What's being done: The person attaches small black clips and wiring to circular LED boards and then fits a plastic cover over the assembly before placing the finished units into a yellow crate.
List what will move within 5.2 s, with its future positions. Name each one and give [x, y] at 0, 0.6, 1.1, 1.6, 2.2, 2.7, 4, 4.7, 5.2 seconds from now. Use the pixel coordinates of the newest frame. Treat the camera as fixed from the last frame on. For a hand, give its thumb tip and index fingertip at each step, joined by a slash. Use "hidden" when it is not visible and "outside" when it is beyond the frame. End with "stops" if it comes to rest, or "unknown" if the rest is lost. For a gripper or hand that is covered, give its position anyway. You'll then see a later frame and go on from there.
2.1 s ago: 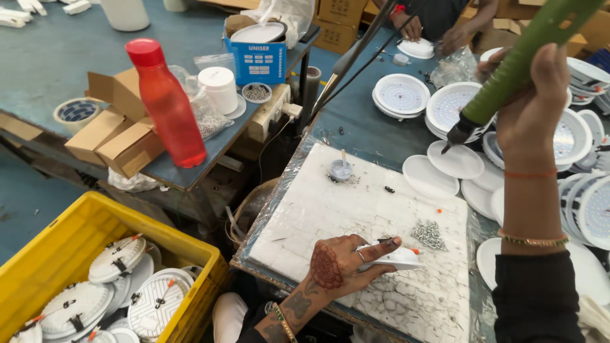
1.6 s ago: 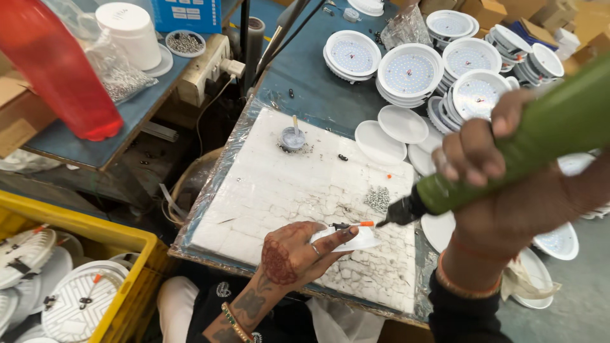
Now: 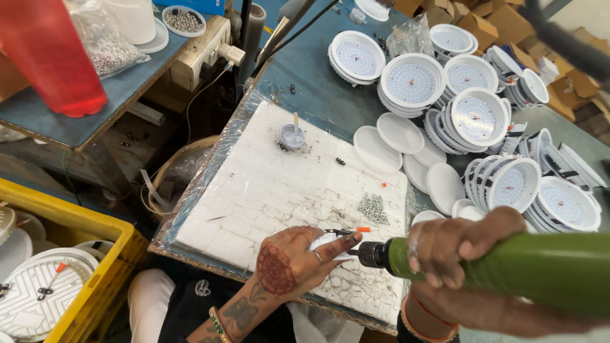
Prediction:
green electric screwdriver: [496, 262] outside stops
round white light with cover and clips: [332, 246] [307, 227] [332, 250] [344, 256] [343, 249] [318, 260] [300, 253] [306, 258] [301, 250]
left hand: [342, 263]/[356, 237] [290, 226]/[239, 179] [322, 278]/[303, 220] [342, 281]/[349, 209] [353, 272]/[358, 204] [324, 274]/[349, 242] [299, 262]/[310, 237] [315, 273]/[326, 258] [314, 271]/[314, 243]
right hand: [595, 305]/[478, 249] [339, 251]/[346, 225] [352, 269]/[358, 240] [349, 273]/[353, 236] [354, 262]/[357, 228] [362, 255]/[349, 257] [317, 233]/[317, 240] [324, 268]/[327, 240] [318, 258]/[319, 225]

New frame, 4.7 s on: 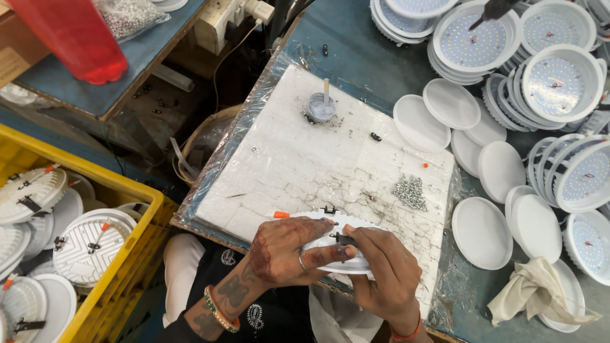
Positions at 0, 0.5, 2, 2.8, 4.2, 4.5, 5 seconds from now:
green electric screwdriver: [496, 10] [496, 10] [496, 10] [496, 10] outside outside outside
round white light with cover and clips: [329, 243] [324, 235] [341, 213] [362, 214] stops
small metal screw: hidden hidden hidden [450, 96] [452, 145] [460, 147] [478, 109]
left hand: [338, 258]/[350, 247] [337, 257]/[339, 229] [330, 227]/[329, 190] [358, 230]/[371, 195] [355, 229]/[366, 197] [354, 230]/[364, 198] [353, 233]/[367, 203]
right hand: [349, 254]/[353, 227] [342, 244]/[345, 210] [374, 183]/[375, 181] [458, 91]/[471, 73] [456, 151]/[459, 134] [466, 151]/[468, 134] [491, 114]/[493, 95]

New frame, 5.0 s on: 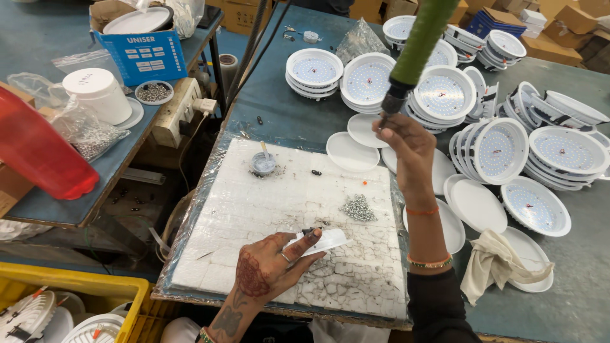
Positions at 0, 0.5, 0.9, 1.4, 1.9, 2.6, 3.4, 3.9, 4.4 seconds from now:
green electric screwdriver: [419, 48] [362, 27] [433, 109] [430, 208] [438, 211] [434, 233] hidden hidden [421, 166]
round white light with cover and clips: [317, 242] [311, 242] [307, 246] [306, 256] [308, 252] [311, 251] [275, 249] outside outside
small metal screw: [378, 130] [328, 114] [327, 212] hidden hidden hidden hidden hidden hidden
left hand: [319, 259]/[317, 227] [320, 257]/[315, 225] [318, 265]/[312, 238] [324, 279]/[322, 254] [330, 275]/[330, 248] [335, 271]/[340, 243] [308, 233]/[274, 195] [120, 306]/[85, 303] outside
right hand: [387, 130]/[385, 116] outside [520, 111]/[418, 122] [557, 214]/[436, 210] [567, 227]/[443, 216] [553, 252]/[449, 227] unknown

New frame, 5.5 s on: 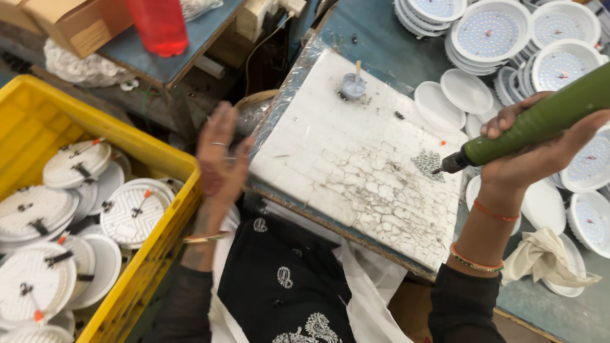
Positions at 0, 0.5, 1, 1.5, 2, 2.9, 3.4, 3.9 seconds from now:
green electric screwdriver: [529, 126] outside outside stops
round white housing with LED board: [436, 4] [436, 4] [436, 4] [436, 4] [423, 7] [427, 53] [359, 141] [359, 143]
stack of white LED housings: [426, 19] [426, 19] [426, 19] [426, 19] [417, 21] [406, 69] [412, 63] [412, 63]
left hand: [254, 139]/[234, 108] [309, 173]/[296, 140] [293, 170]/[283, 148] [302, 173]/[295, 157] [312, 169]/[304, 156] [303, 162]/[298, 149] [309, 160]/[303, 148] [313, 167]/[308, 155]
right hand: [602, 136]/[526, 129] outside [476, 104]/[475, 101] [407, 21]/[406, 9] [396, 43]/[393, 38] [411, 81]/[416, 72] [358, 185]/[356, 175] [358, 190]/[361, 177]

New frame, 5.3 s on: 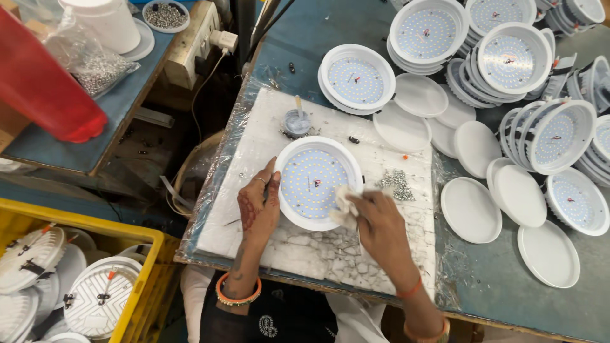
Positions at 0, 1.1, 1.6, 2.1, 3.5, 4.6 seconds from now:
round white housing with LED board: [317, 183] [319, 181] [322, 181] [323, 183] [347, 218] [347, 218]
cream wiping cloth: [345, 206] [325, 226] [330, 166] [472, 218] [493, 246] [493, 246]
round white plastic cover: [401, 128] [401, 128] [401, 128] [401, 128] [401, 127] [421, 202]
left hand: [280, 170]/[276, 159] [274, 166]/[280, 160] [290, 177]/[280, 165] [288, 180]/[280, 166] [283, 178]/[258, 203] [307, 167]/[275, 132]
right hand: [359, 213]/[348, 195] [322, 224]/[307, 218] [337, 151]/[339, 144] [500, 212]/[493, 190] [399, 156]/[400, 140] [444, 201]/[453, 180]

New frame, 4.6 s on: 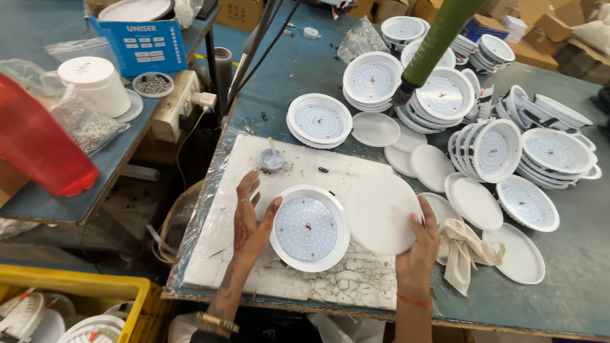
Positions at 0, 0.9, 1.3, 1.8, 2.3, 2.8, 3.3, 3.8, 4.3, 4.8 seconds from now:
round white plastic cover: [384, 213] [343, 246] [340, 256] [337, 242] [337, 239] [324, 231] [318, 236] stops
left hand: [284, 198]/[253, 170] [336, 278]/[311, 217] [314, 262]/[314, 219] [317, 267]/[304, 228] [322, 260]/[308, 229] [319, 267]/[291, 205] [311, 286]/[285, 213] [315, 289]/[298, 223] [318, 293]/[302, 224] [314, 271]/[305, 227]
right hand: [411, 216]/[417, 196] [365, 242]/[350, 218] [360, 244]/[341, 222] [388, 262]/[358, 222] [379, 259]/[359, 217] [357, 257]/[357, 206] [349, 274]/[346, 223] [346, 281]/[345, 226] [345, 282]/[341, 231] [340, 276]/[340, 230]

